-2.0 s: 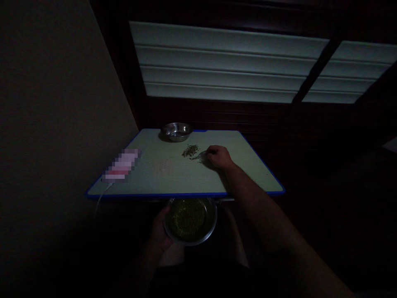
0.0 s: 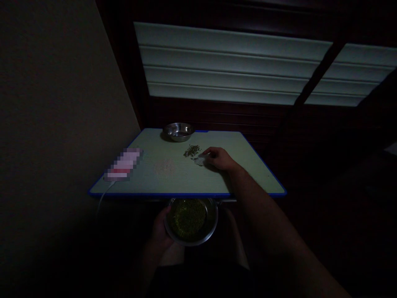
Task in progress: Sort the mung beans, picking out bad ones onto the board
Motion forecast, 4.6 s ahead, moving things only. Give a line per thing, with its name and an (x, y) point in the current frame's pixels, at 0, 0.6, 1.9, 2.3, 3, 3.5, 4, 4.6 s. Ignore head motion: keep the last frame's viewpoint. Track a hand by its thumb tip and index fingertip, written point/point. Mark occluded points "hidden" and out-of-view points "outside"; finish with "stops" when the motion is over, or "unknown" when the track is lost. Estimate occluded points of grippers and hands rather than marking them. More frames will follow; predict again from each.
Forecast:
clear plastic scraper: (200, 160) (195, 166) (187, 186) (189, 184) (205, 148) (203, 152) stops
right hand: (208, 161)/(203, 155) (200, 168)/(197, 161) (193, 189)/(188, 179) (195, 187)/(190, 179) (209, 151)/(211, 149) (207, 154)/(207, 155) stops

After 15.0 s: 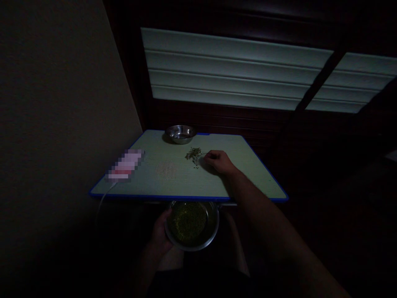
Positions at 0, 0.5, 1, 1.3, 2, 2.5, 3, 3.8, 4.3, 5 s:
clear plastic scraper: (200, 159) (201, 159) (202, 158) (201, 158) (197, 162) (192, 169) (188, 183) (186, 187) (187, 189) (205, 155)
right hand: (205, 159)/(206, 161) (206, 161)/(207, 161) (205, 159)/(206, 161) (205, 159)/(206, 161) (204, 163)/(201, 161) (199, 170)/(202, 168) (196, 185)/(197, 184) (196, 189)/(197, 189) (196, 192)/(197, 191) (209, 154)/(209, 153)

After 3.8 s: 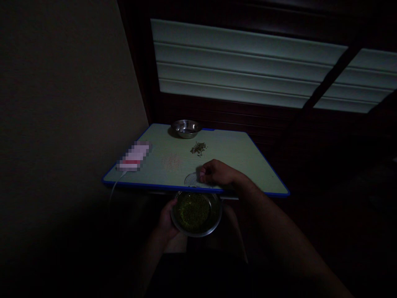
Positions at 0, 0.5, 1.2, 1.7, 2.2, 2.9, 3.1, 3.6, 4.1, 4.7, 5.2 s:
clear plastic scraper: (192, 179) (193, 180) (210, 150) (207, 149) (208, 151) (206, 152) (207, 152) (205, 154) (210, 152) stops
right hand: (201, 181)/(202, 181) (202, 184)/(202, 183) (214, 149)/(214, 148) (213, 152)/(211, 150) (213, 152)/(213, 152) (211, 152)/(213, 154) (211, 153)/(212, 154) (210, 154)/(211, 155) (217, 151)/(216, 153) stops

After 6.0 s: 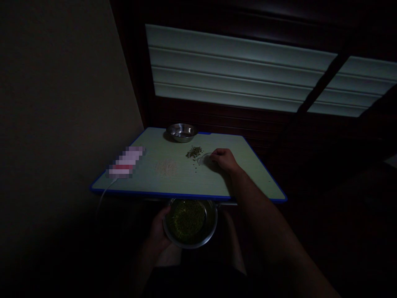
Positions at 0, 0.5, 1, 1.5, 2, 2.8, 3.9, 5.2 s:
clear plastic scraper: (206, 158) (204, 159) (200, 162) (201, 160) (199, 161) (191, 173) (186, 187) (206, 157)
right hand: (211, 157)/(212, 159) (209, 158)/(210, 160) (206, 161)/(208, 162) (207, 160)/(209, 162) (205, 160)/(208, 162) (198, 175)/(203, 174) (195, 189)/(200, 187) (212, 156)/(211, 158)

